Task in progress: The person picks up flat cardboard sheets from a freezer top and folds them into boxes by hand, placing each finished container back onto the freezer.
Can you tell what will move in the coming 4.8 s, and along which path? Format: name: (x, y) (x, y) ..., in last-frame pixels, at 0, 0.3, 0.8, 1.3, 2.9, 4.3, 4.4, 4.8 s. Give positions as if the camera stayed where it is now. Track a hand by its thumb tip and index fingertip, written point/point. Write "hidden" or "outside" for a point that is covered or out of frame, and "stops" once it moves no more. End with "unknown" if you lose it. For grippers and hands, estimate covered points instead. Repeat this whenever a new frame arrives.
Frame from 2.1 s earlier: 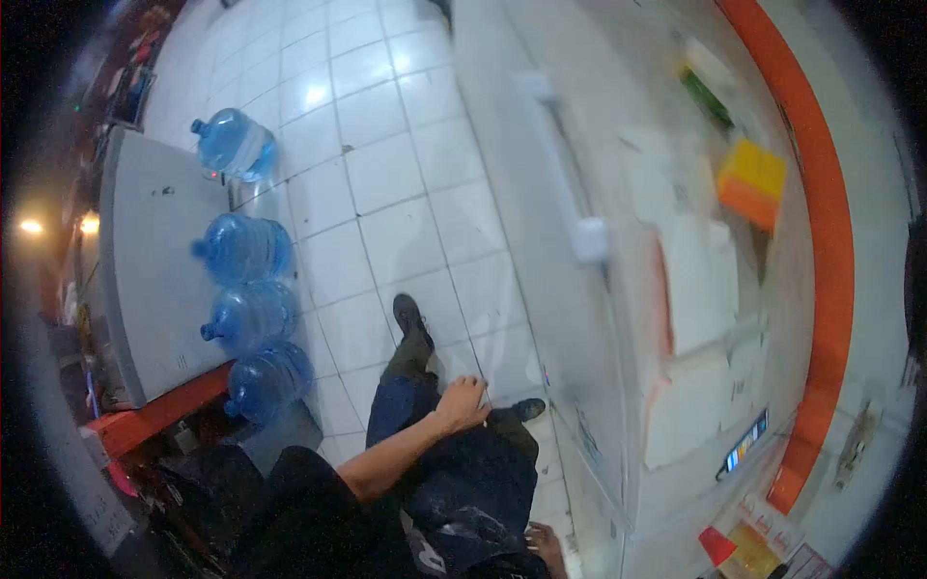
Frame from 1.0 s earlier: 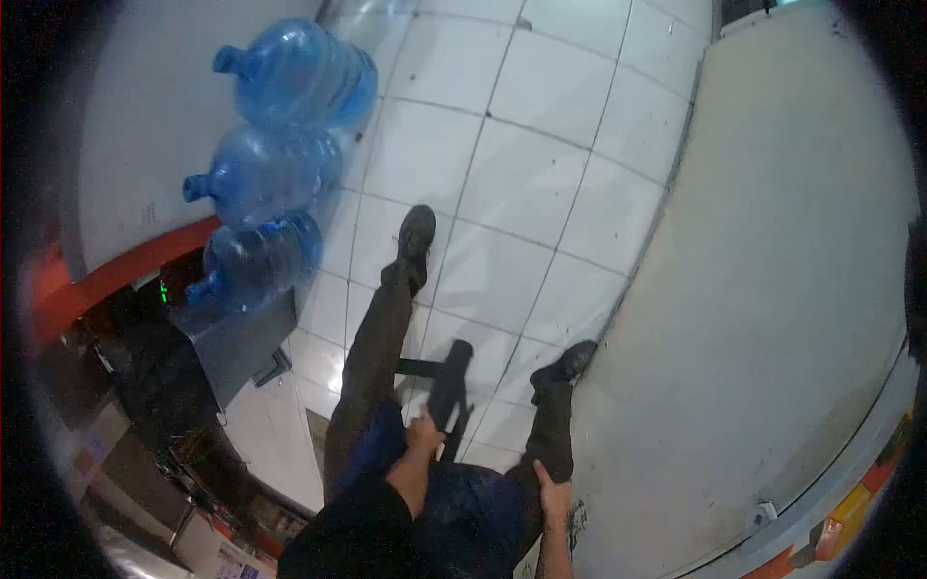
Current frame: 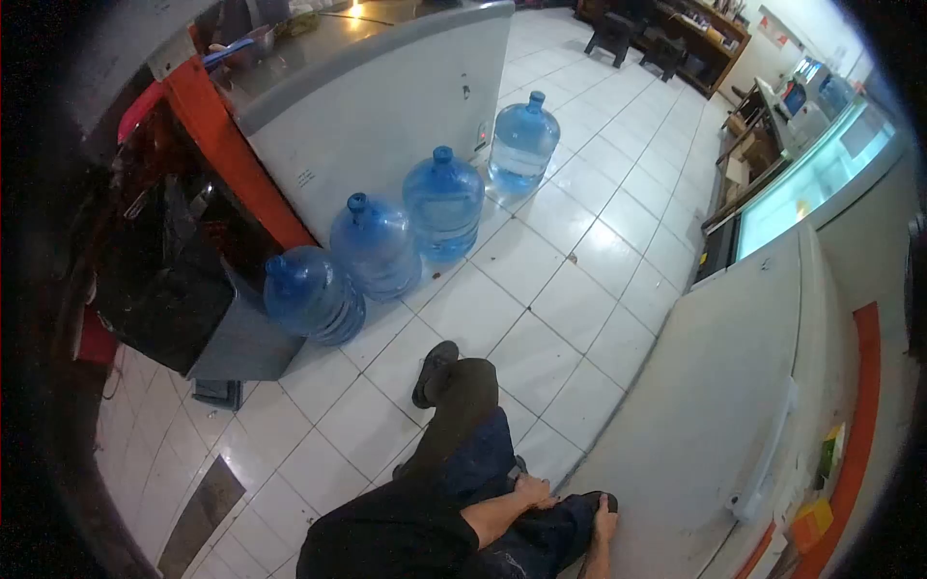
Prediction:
orange and white cardboard box blank: (768, 554) (768, 554) (768, 554) (768, 554) (768, 554) (760, 576) (765, 570) (758, 567)
left hand: (557, 496)/(541, 485) (538, 500)/(530, 486) (514, 399)/(501, 349) (494, 394)/(496, 357) (180, 225)/(175, 161) (465, 352)/(460, 310) (467, 353)/(461, 309) (479, 377)/(476, 340)
right hand: (601, 489)/(611, 510) (612, 484)/(622, 489) (573, 495)/(619, 493) (564, 466)/(623, 446) unknown

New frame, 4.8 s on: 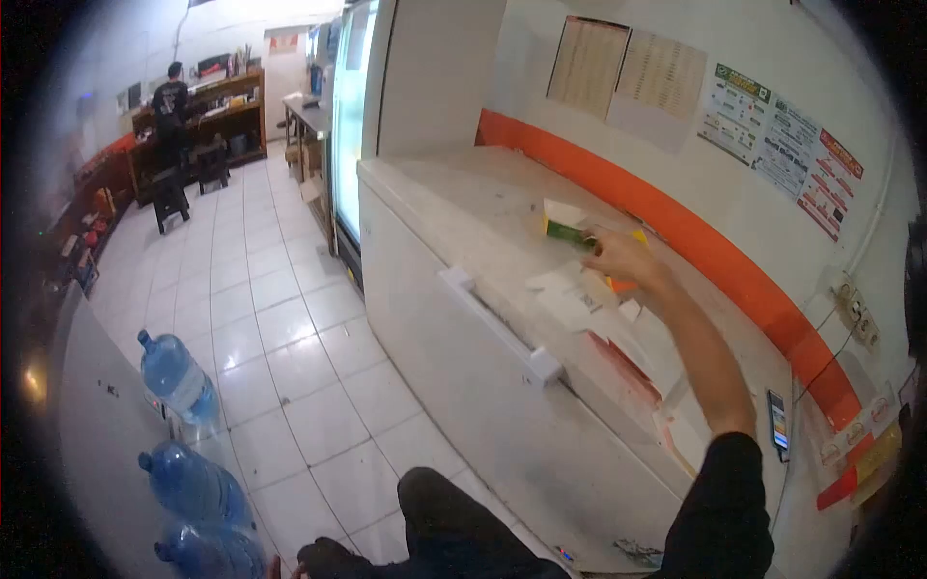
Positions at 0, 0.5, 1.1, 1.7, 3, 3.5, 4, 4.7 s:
partly folded yellow, orange and green cardboard box: (566, 226) (514, 349) (409, 543) (415, 538) (383, 544) (387, 540) (379, 540) (410, 528)

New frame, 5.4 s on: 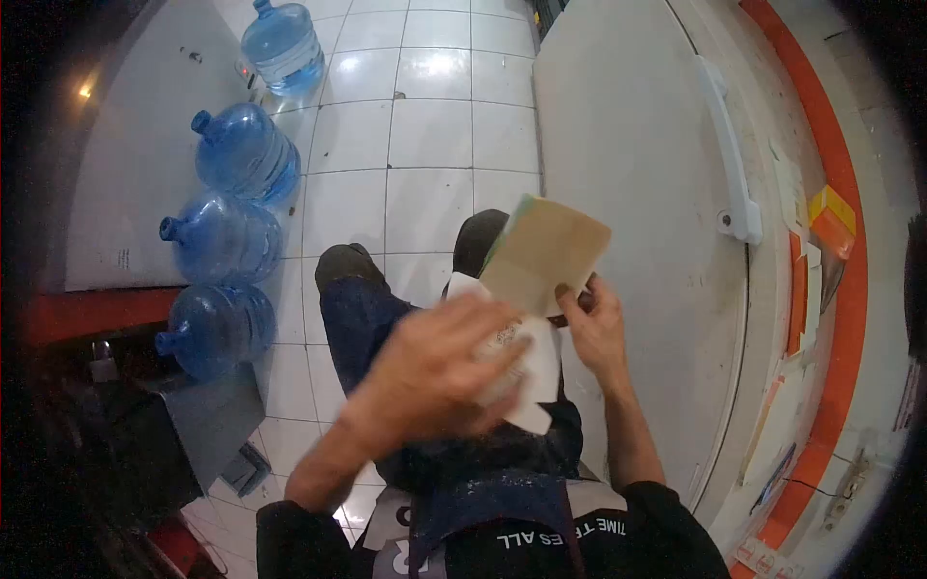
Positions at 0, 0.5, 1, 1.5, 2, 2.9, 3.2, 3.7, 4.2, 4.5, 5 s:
partly folded yellow, orange and green cardboard box: (536, 282) (505, 295) (514, 296) (523, 286) (514, 292) (517, 285) (510, 287) (513, 286) (508, 285) (502, 279) (516, 288)
left hand: (507, 367)/(518, 335) (530, 348)/(526, 311) (535, 343)/(537, 309) (528, 335)/(531, 323) (529, 341)/(534, 326) (522, 313)/(518, 316) (519, 311)/(520, 308) (522, 319)/(528, 306) (522, 318)/(526, 305) (523, 319)/(525, 304) (515, 311)/(509, 300)
right hand: (561, 284)/(561, 288) (550, 313)/(548, 326) (561, 315)/(562, 322) (568, 310)/(572, 313) (555, 307)/(558, 308) (551, 319)/(553, 315) (542, 326)/(542, 314) (541, 319)/(546, 315) (541, 319)/(543, 313) (539, 325)/(535, 312) (530, 325)/(538, 301)

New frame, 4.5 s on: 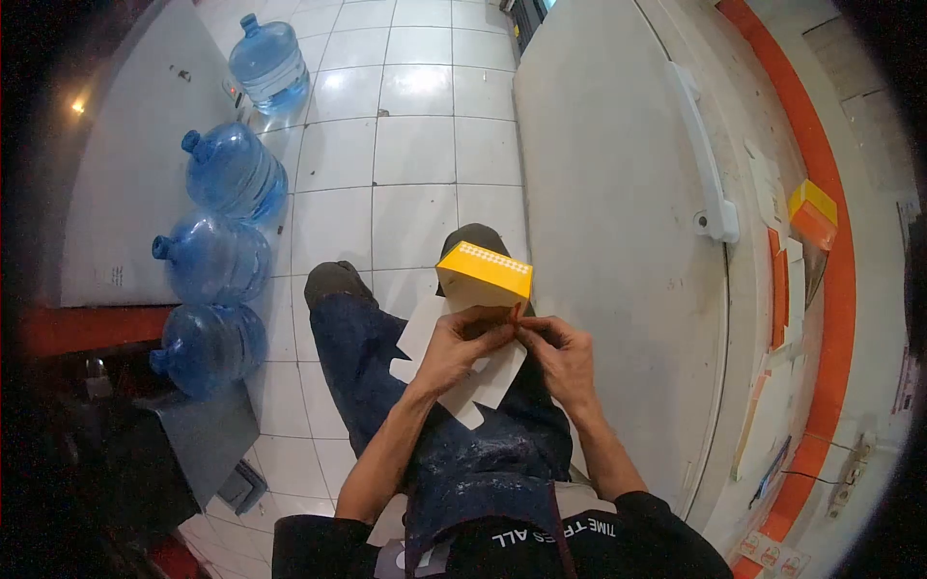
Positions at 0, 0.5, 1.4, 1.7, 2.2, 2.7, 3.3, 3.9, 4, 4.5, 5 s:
partly folded yellow, orange and green cardboard box: (482, 289) (472, 295) (895, 225) (826, 212) (822, 208) (819, 215) (829, 214) stops
orange and white cardboard box blank: (786, 288) (786, 288) (786, 288) (786, 288) (786, 288) (786, 288) (787, 290) (818, 258) (821, 260) (802, 275) (612, 195)
left hand: (507, 328)/(509, 314) (499, 321)/(493, 310) (533, 340)/(542, 314) (465, 340)/(465, 323) (471, 326)/(470, 309) (469, 330)/(469, 314) (447, 329)/(448, 314) (438, 334)/(442, 318) (459, 336)/(463, 318) (768, 338)/(802, 302) (576, 213)/(618, 208)

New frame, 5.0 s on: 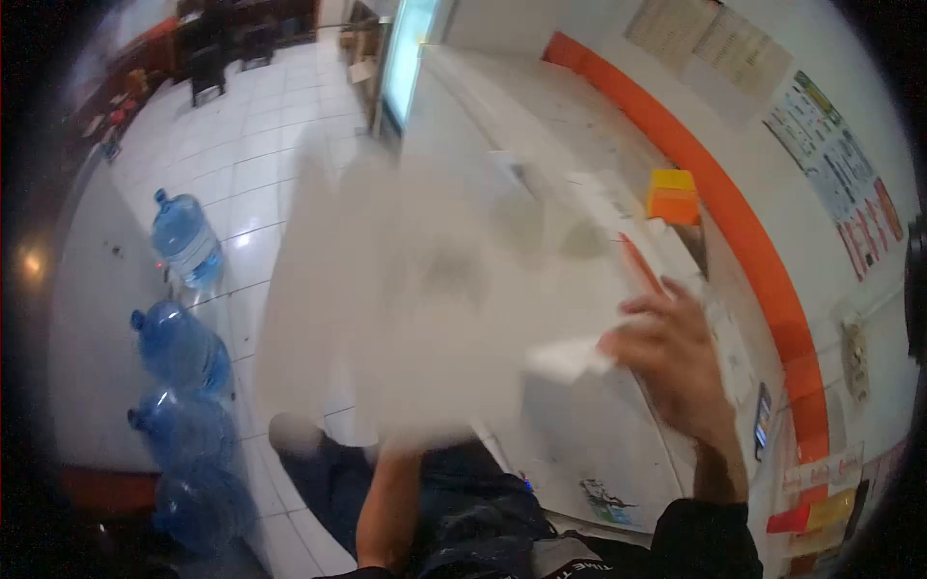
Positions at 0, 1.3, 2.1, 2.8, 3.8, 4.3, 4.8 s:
orange and white cardboard box blank: (435, 304) (356, 399) (349, 375) (313, 390) (290, 406) (298, 400) (328, 386)
left hand: (425, 324)/(465, 304) (328, 424)/(314, 389) (276, 380)/(249, 367) (300, 411)/(305, 396) (332, 442)/(312, 410) (339, 435)/(322, 407) (334, 438)/(334, 431)
right hand: (627, 351)/(618, 347) (386, 348)/(381, 331) (390, 350)/(383, 327) (347, 406)/(327, 390) (336, 415)/(335, 407) (348, 426)/(335, 405) (375, 377)/(367, 351)

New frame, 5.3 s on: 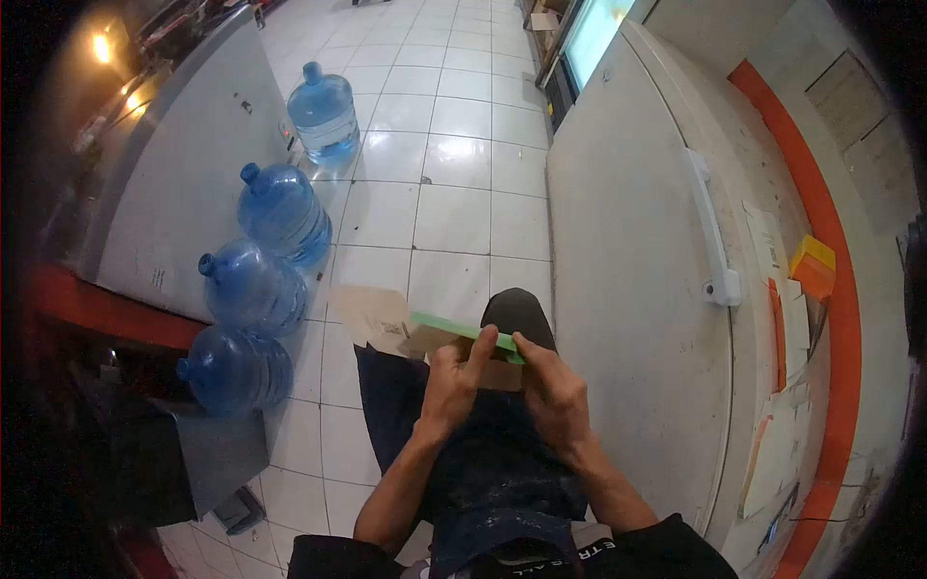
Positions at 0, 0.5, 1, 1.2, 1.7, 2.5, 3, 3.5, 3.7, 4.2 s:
orange and white cardboard box blank: (435, 337) (475, 278) (537, 318) (543, 323) (522, 311) (512, 295) (515, 285) (514, 303) (500, 307) (453, 328)
left hand: (498, 338)/(497, 344) (523, 353)/(513, 357) (544, 404)/(552, 388) (539, 402)/(543, 388) (520, 379)/(520, 371) (509, 375)/(515, 361) (510, 377)/(511, 357) (507, 383)/(508, 368) (521, 385)/(523, 373) (473, 315)/(479, 312)
right hand: (526, 366)/(522, 332) (522, 373)/(525, 337) (563, 385)/(559, 385) (557, 387)/(551, 391) (536, 377)/(532, 381) (526, 370)/(525, 370) (516, 371)/(515, 366) (511, 348)/(535, 311) (534, 332)/(542, 300) (504, 363)/(500, 336)

